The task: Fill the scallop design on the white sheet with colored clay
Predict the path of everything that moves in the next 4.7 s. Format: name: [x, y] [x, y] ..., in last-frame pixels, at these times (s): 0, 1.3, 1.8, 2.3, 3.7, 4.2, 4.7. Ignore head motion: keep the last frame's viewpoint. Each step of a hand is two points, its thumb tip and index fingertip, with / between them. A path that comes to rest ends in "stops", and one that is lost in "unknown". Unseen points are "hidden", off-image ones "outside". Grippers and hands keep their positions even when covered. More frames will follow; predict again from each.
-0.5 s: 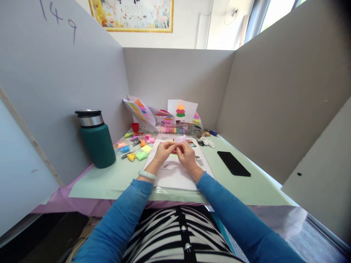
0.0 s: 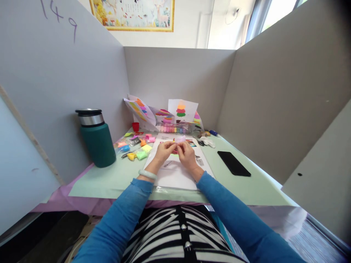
small plastic bag of lilac clay: [180, 140] [177, 146] stops
left hand: [179, 145]/[178, 145] [182, 152]/[179, 141] [178, 151]/[177, 141] stops
right hand: [179, 147]/[178, 149] [183, 143]/[184, 147] [183, 142]/[182, 145] [184, 141]/[185, 147] [182, 143]/[180, 143] stops

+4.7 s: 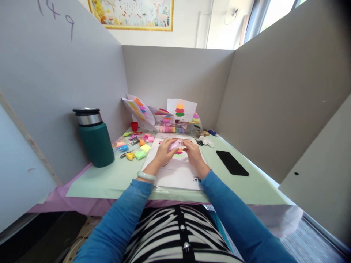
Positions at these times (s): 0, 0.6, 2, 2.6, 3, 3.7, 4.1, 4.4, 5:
left hand: [178, 148]/[178, 141] [176, 143]/[176, 146] [172, 143]/[170, 143] [172, 144]/[171, 143] [172, 145]/[171, 144] [172, 144]/[171, 143] [177, 146]/[179, 149] [175, 145]/[176, 146] [174, 146]/[173, 144]
right hand: [183, 143]/[181, 142] [181, 142]/[181, 144] [177, 147]/[176, 147] [177, 150]/[176, 150] [177, 149]/[178, 151] [177, 149]/[177, 150] [182, 142]/[182, 146] [184, 143]/[182, 143] [179, 146]/[178, 146]

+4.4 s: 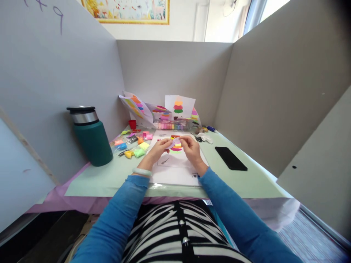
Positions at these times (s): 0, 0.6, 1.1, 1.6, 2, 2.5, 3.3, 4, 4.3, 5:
small plastic bag of lilac clay: [175, 142] [173, 144] [173, 145] [171, 148] [170, 148] [168, 147] [168, 148] [171, 146] stops
left hand: [173, 142]/[175, 143] [173, 143]/[171, 141] [173, 145]/[172, 143] [174, 144]/[172, 143] [173, 146]/[169, 145] [172, 141]/[171, 143] [172, 147]/[169, 145] [176, 150]/[177, 144] [175, 151]/[175, 150] [171, 147]/[172, 150]
right hand: [182, 140]/[180, 140] [177, 143]/[176, 143] [175, 145]/[174, 142] [178, 144]/[175, 140] [174, 146]/[173, 142] [175, 146]/[173, 142] [176, 146]/[172, 144] [176, 144]/[175, 143] [176, 145]/[173, 143] [172, 147]/[172, 145]

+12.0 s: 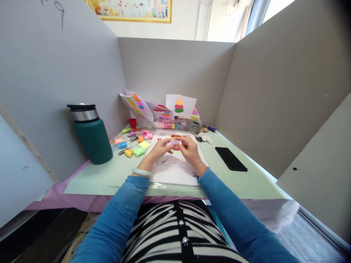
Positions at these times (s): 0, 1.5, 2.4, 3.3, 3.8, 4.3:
small plastic bag of lilac clay: [173, 143] [172, 141] [179, 145] [173, 146] stops
left hand: [177, 146]/[177, 143] [175, 143]/[176, 140] [178, 145]/[179, 143] [171, 139]/[171, 140] [172, 142]/[169, 145] [173, 141]/[170, 144]
right hand: [177, 143]/[175, 140] [179, 140]/[179, 140] [185, 137]/[186, 140] [178, 139]/[178, 142] [173, 147]/[174, 151] [177, 142]/[178, 143]

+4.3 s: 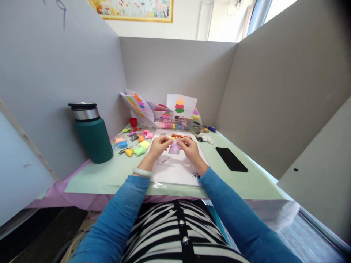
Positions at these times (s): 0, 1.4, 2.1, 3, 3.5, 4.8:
small plastic bag of lilac clay: [174, 148] [148, 137] stops
left hand: [174, 141]/[170, 144] [145, 138]/[143, 135] [178, 143]/[179, 144] [169, 135]/[173, 137] [160, 129]/[172, 135] unknown
right hand: [177, 142]/[178, 143] [180, 138]/[179, 142] [178, 143]/[176, 143] [170, 147]/[168, 139] [168, 150]/[168, 138] [174, 145]/[170, 139]

